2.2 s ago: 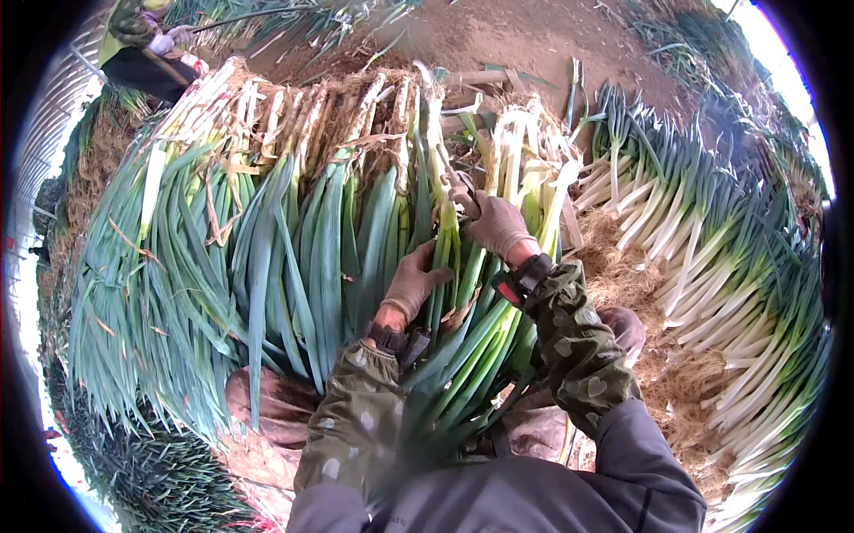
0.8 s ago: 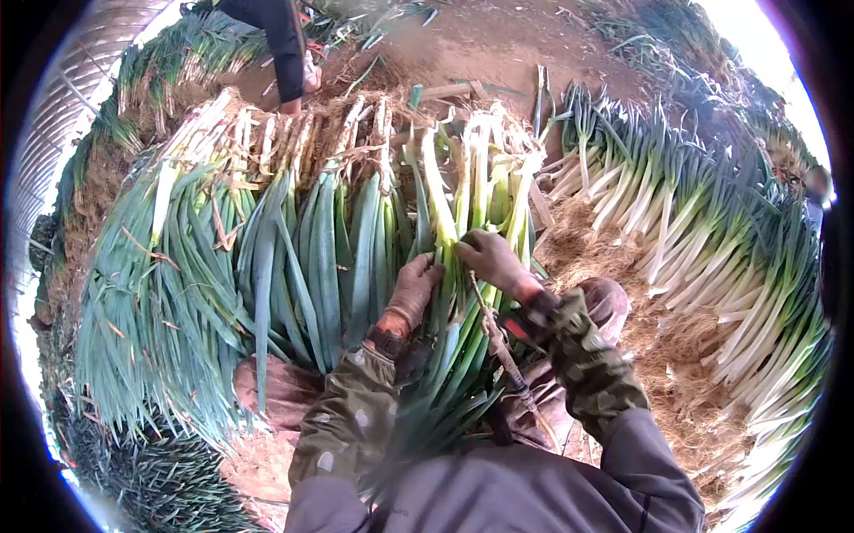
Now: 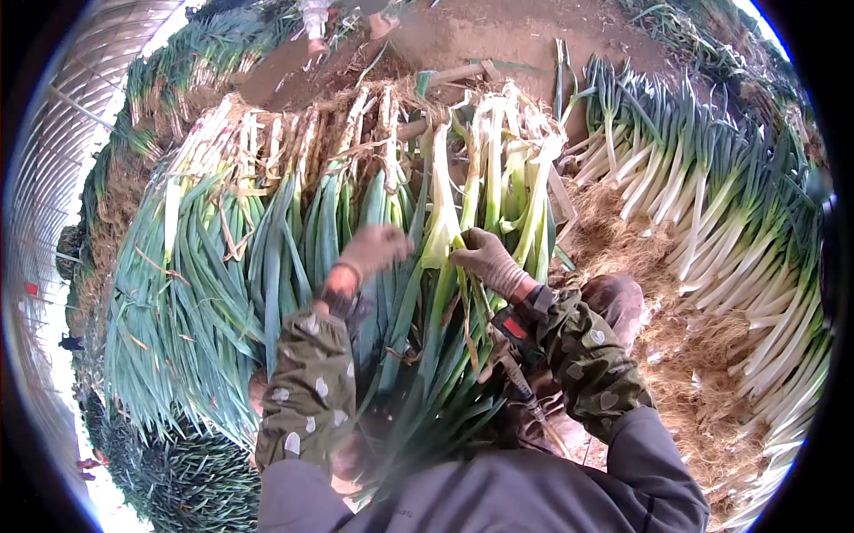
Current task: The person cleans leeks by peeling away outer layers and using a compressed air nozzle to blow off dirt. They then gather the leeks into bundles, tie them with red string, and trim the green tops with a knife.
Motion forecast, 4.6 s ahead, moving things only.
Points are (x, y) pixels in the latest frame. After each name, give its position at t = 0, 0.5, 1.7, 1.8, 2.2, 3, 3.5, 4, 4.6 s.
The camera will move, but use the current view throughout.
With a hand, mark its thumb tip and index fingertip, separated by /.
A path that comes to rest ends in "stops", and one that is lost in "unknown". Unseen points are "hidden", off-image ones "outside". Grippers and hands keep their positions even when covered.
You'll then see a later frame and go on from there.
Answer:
leek: (447, 247) (453, 251) (555, 222) (563, 218) (539, 227) (556, 226) (588, 218) (542, 228) (605, 98)
peeled outer leek leaves: hidden (428, 260) (275, 110) (367, 206) (343, 20) (426, 45) stops
left hand: (409, 243)/(406, 245) (444, 158)/(434, 150) (258, 102)/(250, 108) (352, 246)/(344, 238) outside (455, 177)/(450, 165) (496, 344)/(504, 325) (528, 282)/(530, 244) (532, 88)/(536, 43)
right hand: (451, 254)/(455, 246) (472, 233)/(472, 236) (554, 187)/(539, 183) (554, 189)/(545, 184) (524, 205)/(522, 208) (553, 184)/(544, 180) (620, 160)/(604, 168) (555, 204)/(559, 196) (716, 167)/(724, 151)

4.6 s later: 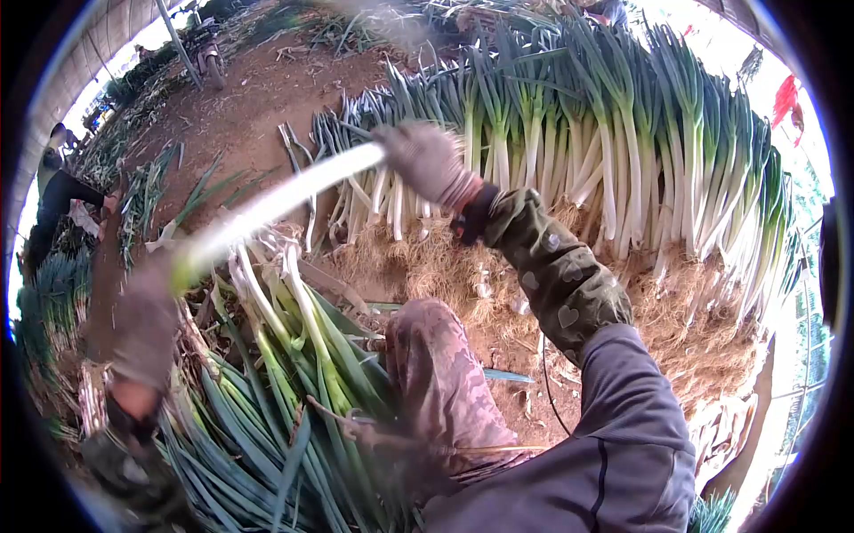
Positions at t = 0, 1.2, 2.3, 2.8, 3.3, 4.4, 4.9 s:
leek: hidden (245, 384) (253, 393) (270, 383) (265, 387) (286, 348) (285, 360)
peeled outer leek leaves: hidden hidden hidden (197, 405) (187, 370) (119, 325) (119, 325)
left hand: (183, 281)/(167, 243) (253, 388)/(249, 377) (271, 404)/(260, 411) (208, 338)/(195, 318) (186, 309)/(186, 305) (261, 330)/(251, 322) (230, 314)/(229, 316)
right hand: (383, 155)/(377, 136) (245, 373)/(258, 371) (256, 335)/(265, 324) (228, 338)/(235, 355) (229, 364)/(240, 382) (256, 310)/(260, 320) (251, 318)/(250, 318)

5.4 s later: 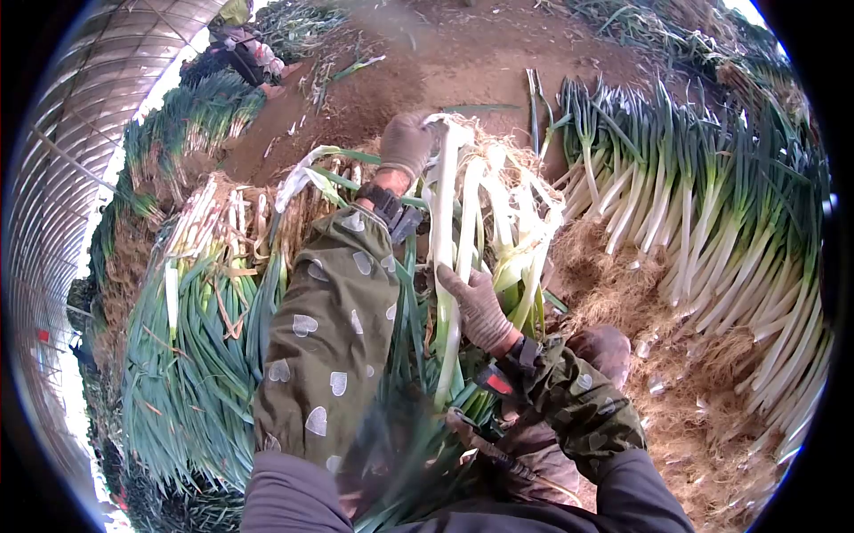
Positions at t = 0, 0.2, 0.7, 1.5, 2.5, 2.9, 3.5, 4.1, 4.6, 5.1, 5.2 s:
leek: (458, 313) (453, 315) (449, 325) (440, 331) (429, 304) (438, 304) (545, 264) (502, 274) (415, 277) (218, 214) (203, 179)
leek: (443, 273) (433, 283) (428, 280) (421, 287) (418, 281) (429, 284) (533, 243) (483, 265) (391, 273) (196, 242) (161, 224)
leek: hidden hidden hidden (476, 251) (467, 239) (462, 246) (366, 237) (375, 250) stops
left hand: (448, 123)/(442, 124) (352, 93)/(351, 98) (408, 174)/(418, 167) (377, 197)/(409, 215) (394, 233)/(398, 236) (400, 301)/(402, 297) (314, 263)/(316, 258) (495, 335)/(474, 278) (421, 340)/(406, 302) (243, 241)/(240, 210) (229, 218)/(230, 184)
right hand: (442, 267)/(436, 274) (432, 280)/(427, 288) (431, 283)/(420, 293) (419, 287)/(413, 295) (414, 290)/(407, 307) (421, 296)/(416, 313) (542, 224)/(528, 232) (497, 235)/(477, 249) (697, 53)/(697, 63) (612, 111)/outside unknown

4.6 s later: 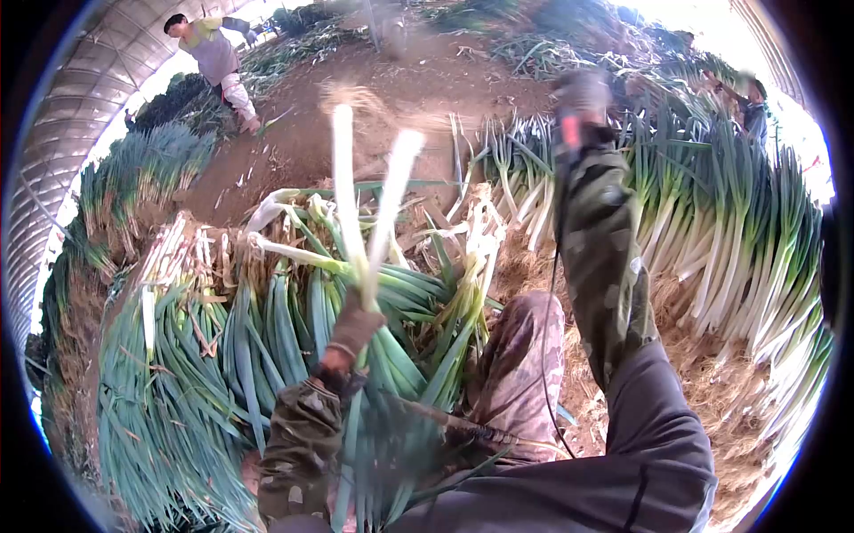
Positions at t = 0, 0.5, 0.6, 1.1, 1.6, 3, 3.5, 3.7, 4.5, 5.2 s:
leek: (374, 266) (230, 207) (239, 167) (641, 95) (754, 271) hidden hidden hidden hidden hidden
leek: (356, 260) (226, 198) (236, 156) (635, 92) (747, 264) hidden hidden hidden hidden hidden
leek: (327, 264) (327, 264) (327, 264) (327, 264) (327, 264) (337, 266) (319, 247) (336, 205) (400, 277) (406, 297)
left hand: (384, 317)/(368, 289) (250, 227)/(244, 208) (256, 195)/(253, 177) (477, 111)/(526, 21) (348, 359)/(338, 342) (369, 341)/(357, 328) (277, 274)/(269, 260) (302, 316)/(296, 308) (383, 359)/(370, 353) (396, 322)/(393, 325)
right hand: (564, 72)/(565, 79) (460, 106)/(434, 71) (455, 71)/(413, 34) (696, 130)/(699, 119) (732, 293)/(732, 305) (349, 281)/(346, 252) (340, 236)/(330, 227) (340, 172)/(320, 158) (402, 261)/(394, 265) (406, 278)/(400, 279)

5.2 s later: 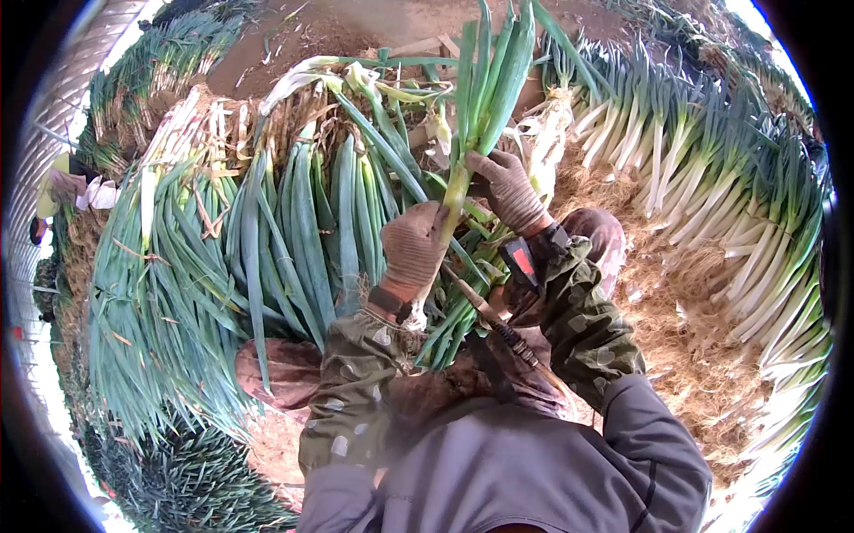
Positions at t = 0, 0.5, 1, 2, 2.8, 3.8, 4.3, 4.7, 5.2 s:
leek: (459, 180) (456, 196) (491, 168) (560, 152) (571, 159) (568, 152) (556, 162) (567, 153) (556, 157)
peeled outer leek leaf: hidden hidden (370, 184) hidden (441, 239) hidden hidden hidden hidden
left hand: (448, 206)/(442, 210) (457, 173)/(450, 177) (356, 194)/(357, 197) (367, 353)/(359, 347) (499, 310)/(487, 309) (513, 245)/(499, 247) (455, 231)/(447, 198) (507, 235)/(500, 207) (507, 263)/(495, 263)
right hand: (469, 154)/(458, 157) (465, 166)/(452, 170) (496, 131)/(487, 135) (595, 96)/(591, 101) (589, 96)/(575, 104) (588, 97)/(575, 104) (608, 100)/(589, 107) (602, 106)/(583, 114) (580, 105)/(567, 115)

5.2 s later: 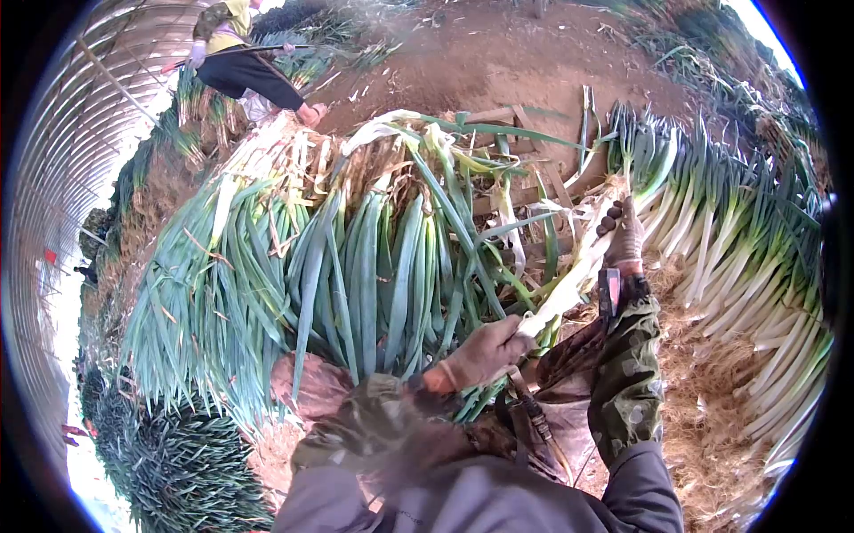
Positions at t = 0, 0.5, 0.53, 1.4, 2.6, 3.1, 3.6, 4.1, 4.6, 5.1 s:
compressed air nozzle: (526, 397) (526, 397) (526, 397) (526, 397) (526, 397) (526, 397) (526, 397) (526, 397) (493, 376) (488, 358)
leek: (598, 247) (605, 231) (611, 231) (615, 240) (596, 235) (497, 225) (735, 276) hidden hidden hidden
peeled outer leek leaf: hidden (466, 373) (457, 375) (371, 105) hidden hidden hidden hidden hidden hidden
leek with loose yellowish leaves: (566, 287) (566, 287) (566, 287) (566, 287) (566, 287) (566, 287) (566, 287) (566, 287) (573, 283) (659, 188)
left hand: (534, 340)/(524, 338) (420, 438)/(424, 431) (404, 432)/(409, 425) (559, 326)/(562, 321) (504, 429)/(515, 424) (475, 163)/(469, 161) (538, 292)/(536, 279) (496, 324)/(494, 317) (479, 323)/(480, 324) (460, 304)/(463, 304)
right hand: (630, 195)/(617, 204) (649, 191)/(638, 202) (655, 192)/(642, 202) (651, 193)/(641, 205) (619, 191)/(608, 201) (524, 311)/(525, 293) (718, 292)/(723, 293) (641, 280)/(636, 281) (555, 293)/(560, 279) (650, 184)/(651, 178)

